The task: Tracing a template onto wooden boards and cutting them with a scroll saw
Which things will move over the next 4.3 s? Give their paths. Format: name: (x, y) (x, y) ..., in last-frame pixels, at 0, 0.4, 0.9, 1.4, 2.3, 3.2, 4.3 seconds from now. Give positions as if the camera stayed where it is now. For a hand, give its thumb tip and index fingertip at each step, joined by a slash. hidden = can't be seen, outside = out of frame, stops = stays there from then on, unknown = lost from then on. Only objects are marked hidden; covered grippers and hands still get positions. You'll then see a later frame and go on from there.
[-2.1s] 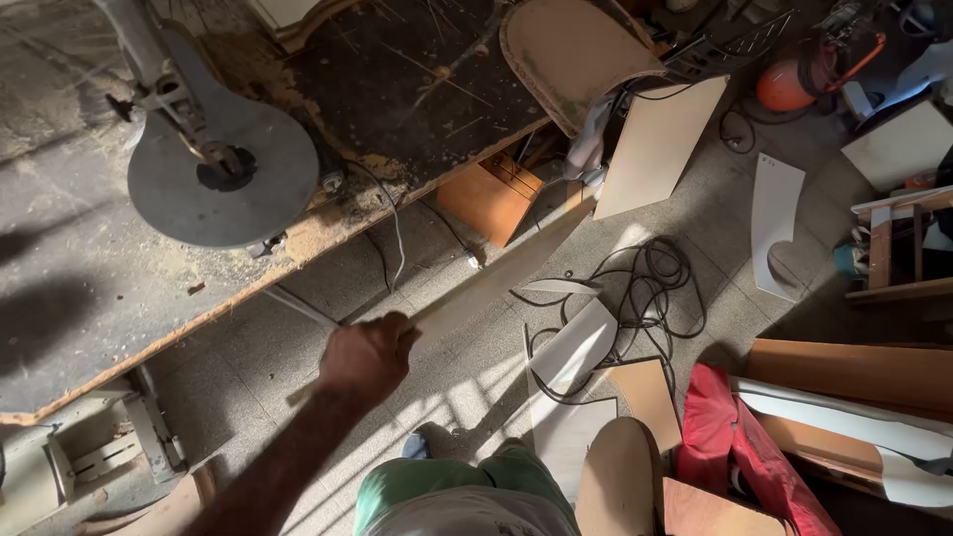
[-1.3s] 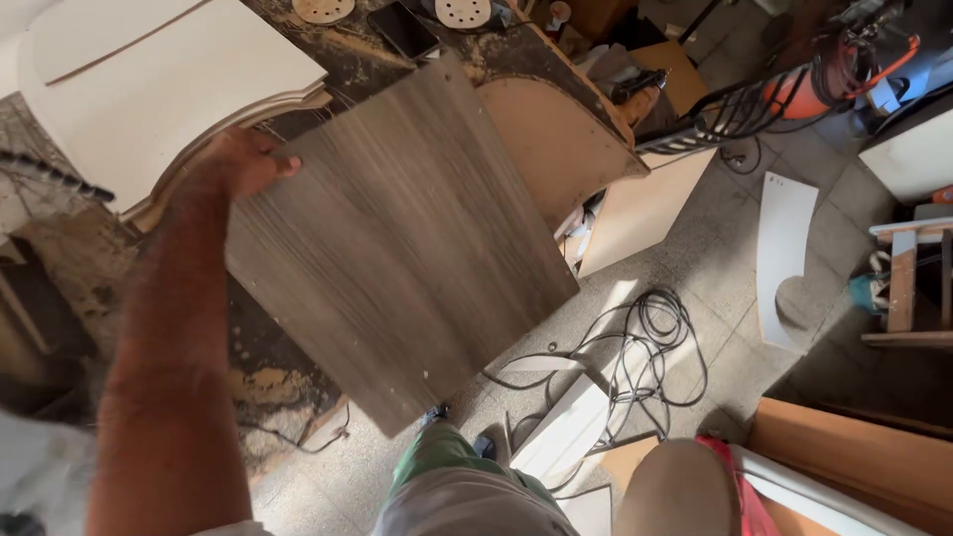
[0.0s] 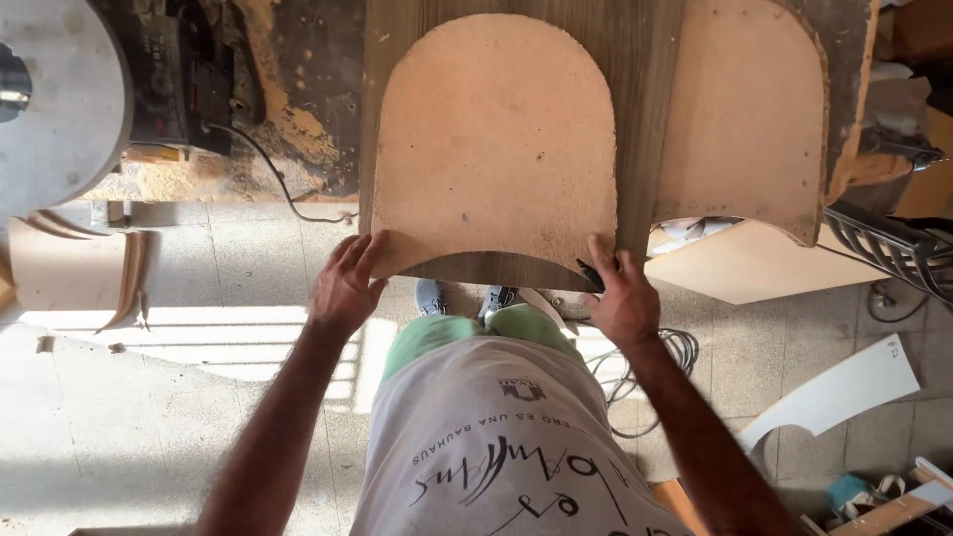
tan arch-shaped template: (496, 141) (495, 151) (494, 151) (485, 161) (504, 150) stops
black marker pen: (591, 275) (591, 297) (593, 295) (617, 335) (330, 237) (372, 66) (672, 75)
left hand: (384, 280)/(386, 230) (380, 273)/(382, 233) (381, 273)/(384, 234) (377, 276)/(351, 240) (489, 275)/(469, 236) (469, 272)/(445, 208) (484, 270)/(464, 196)
right hand: (583, 301)/(594, 237) (588, 287)/(589, 263) (592, 292)/(589, 264) (607, 329)/(610, 283) (329, 253)/(333, 248) (368, 95)/(372, 96) (650, 70)/(646, 77)

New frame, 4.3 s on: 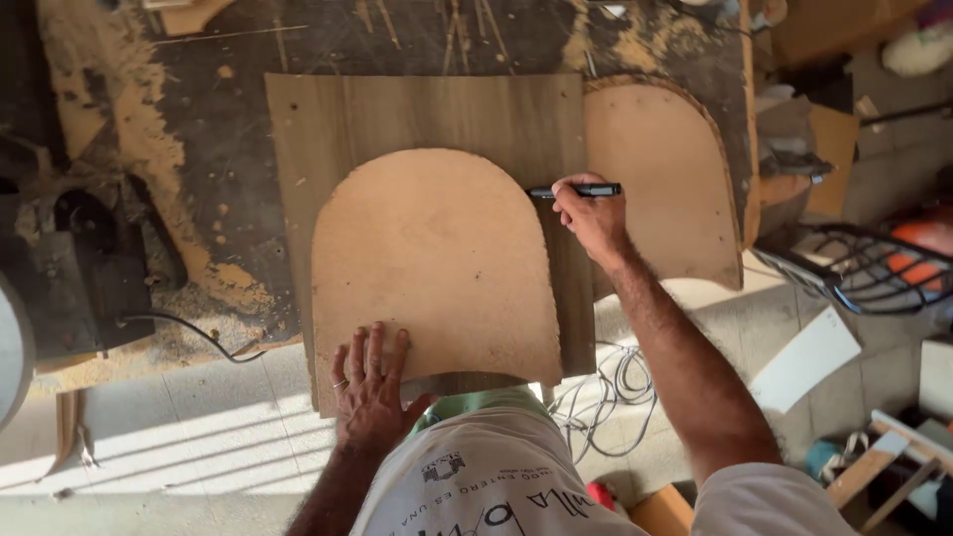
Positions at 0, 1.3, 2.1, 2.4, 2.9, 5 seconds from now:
black marker pen: (578, 191) (394, 437) (519, 425) (589, 448) (563, 415) hidden
left hand: (438, 395)/(403, 331) (390, 356)/(411, 329) (384, 371)/(404, 337) (384, 369)/(406, 332) (363, 390)/(362, 359) outside
right hand: (557, 188)/(555, 193) (384, 440)/(377, 427) (504, 418)/(507, 404) (576, 434)/(582, 432) (557, 414)/(569, 400) unknown

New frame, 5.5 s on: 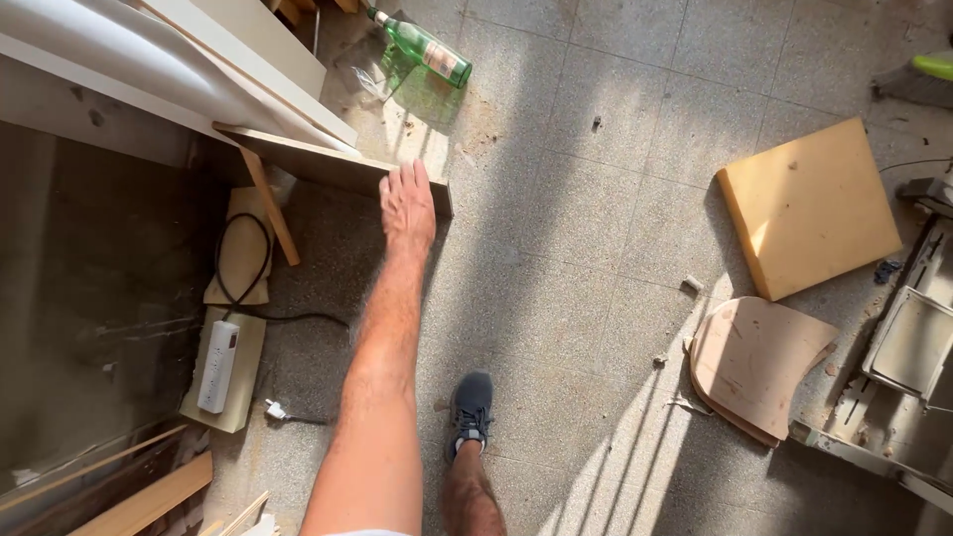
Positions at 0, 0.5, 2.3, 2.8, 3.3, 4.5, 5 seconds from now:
left hand: (414, 204)/(413, 170) (430, 317)/(427, 319) outside outside outside outside outside

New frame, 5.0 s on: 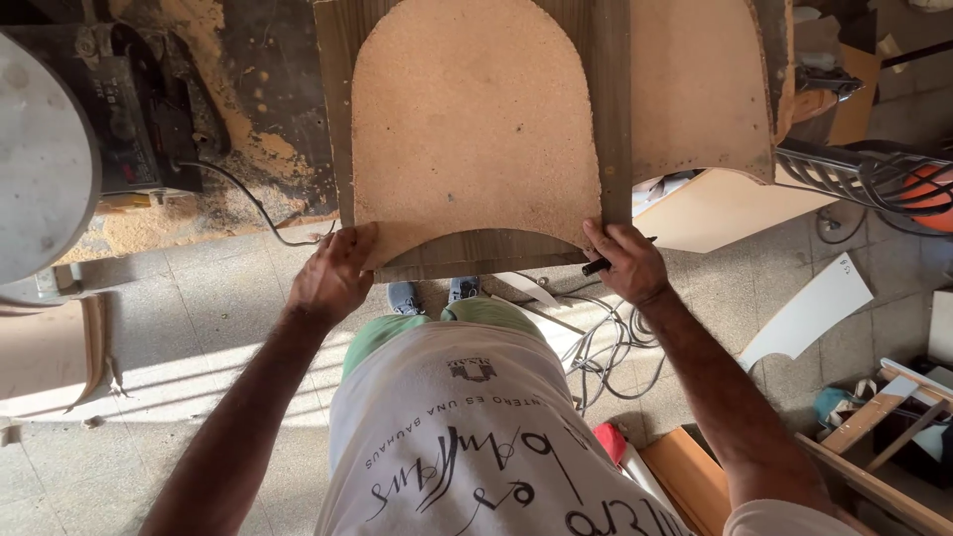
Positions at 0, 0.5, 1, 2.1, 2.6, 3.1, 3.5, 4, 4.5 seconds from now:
black marker pen: (608, 261) (605, 264) (537, 275) (563, 267) (652, 265) (632, 161) outside outside (310, 35)
left hand: (364, 271)/(376, 226) (365, 273)/(374, 231) (369, 273)/(376, 231) (370, 270)/(374, 229) (471, 277)/(466, 209) (515, 253)/(505, 181) (519, 255)/(507, 183) (515, 250)/(501, 185) (507, 252)/(492, 191)
right hand: (585, 251)/(580, 224) (583, 252)/(580, 226) (522, 263)/(507, 252) (547, 262)/(554, 251) (631, 258)/(639, 254) (622, 163)/(623, 175) outside/(596, 14) outside (325, 50)/(332, 31)

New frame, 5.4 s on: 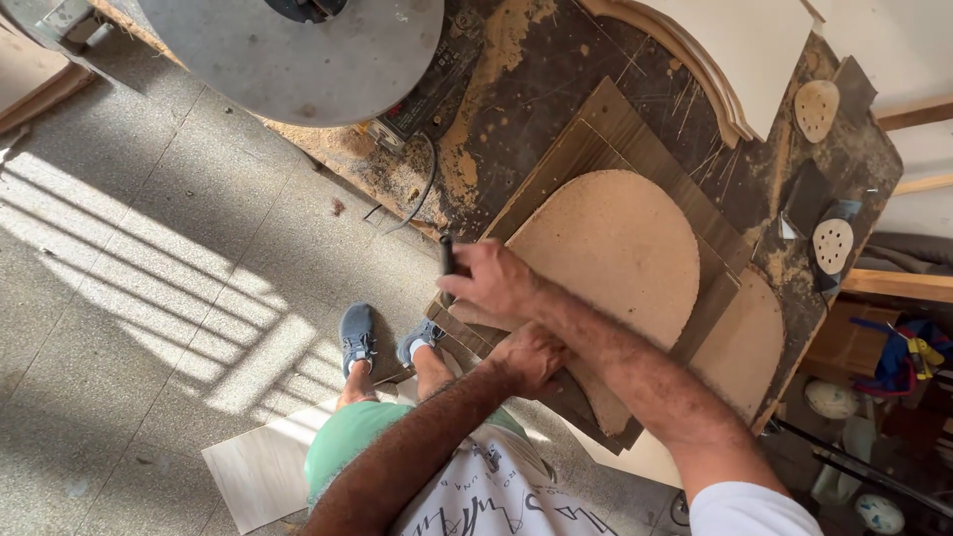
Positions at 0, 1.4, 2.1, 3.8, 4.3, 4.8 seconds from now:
black marker pen: (447, 268) (754, 316) (653, 464) (696, 486) outside outside
left hand: (567, 391)/(570, 359) (574, 393)/(604, 338) (574, 361)/(591, 296) (707, 428)/(708, 415) unknown
right hand: (435, 279)/(450, 287) (742, 309)/(738, 310) (632, 451)/(637, 436) (678, 469)/(683, 450) unknown

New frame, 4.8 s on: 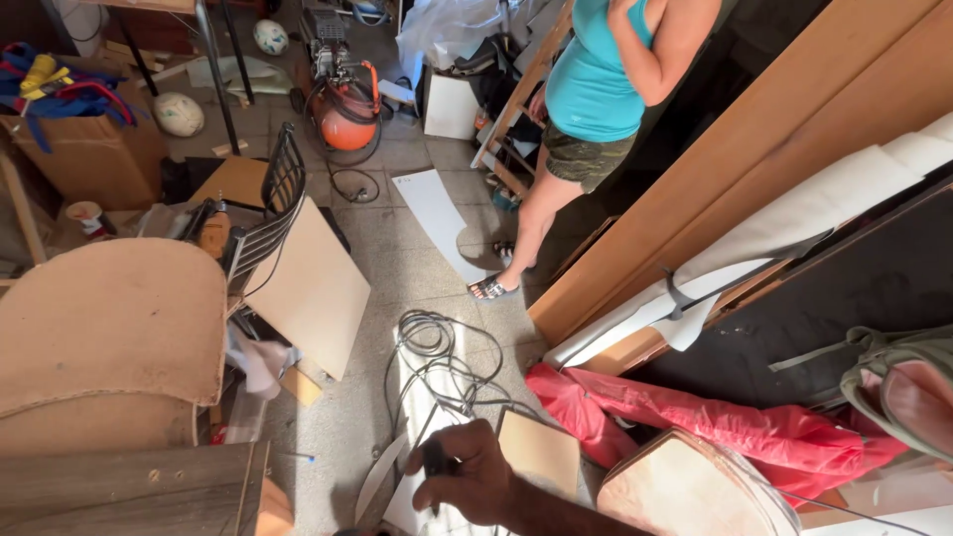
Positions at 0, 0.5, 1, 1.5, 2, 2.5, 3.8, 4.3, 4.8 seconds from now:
dark wood-grain board: (127, 494) (127, 494) (127, 494) (127, 494) (127, 494) (127, 494) (293, 524) outside outside
black marker pen: (433, 469) (417, 429) (354, 437) (28, 426) outside stops
left hand: (383, 499)/(392, 507) (367, 500)/(372, 483) (287, 510)/(296, 493) outside outside outside outside outside unknown
right hand: (412, 489)/(432, 471) (382, 435)/(388, 439) (335, 428)/(334, 439) (24, 481)/(27, 501) outside outside outside outside outside

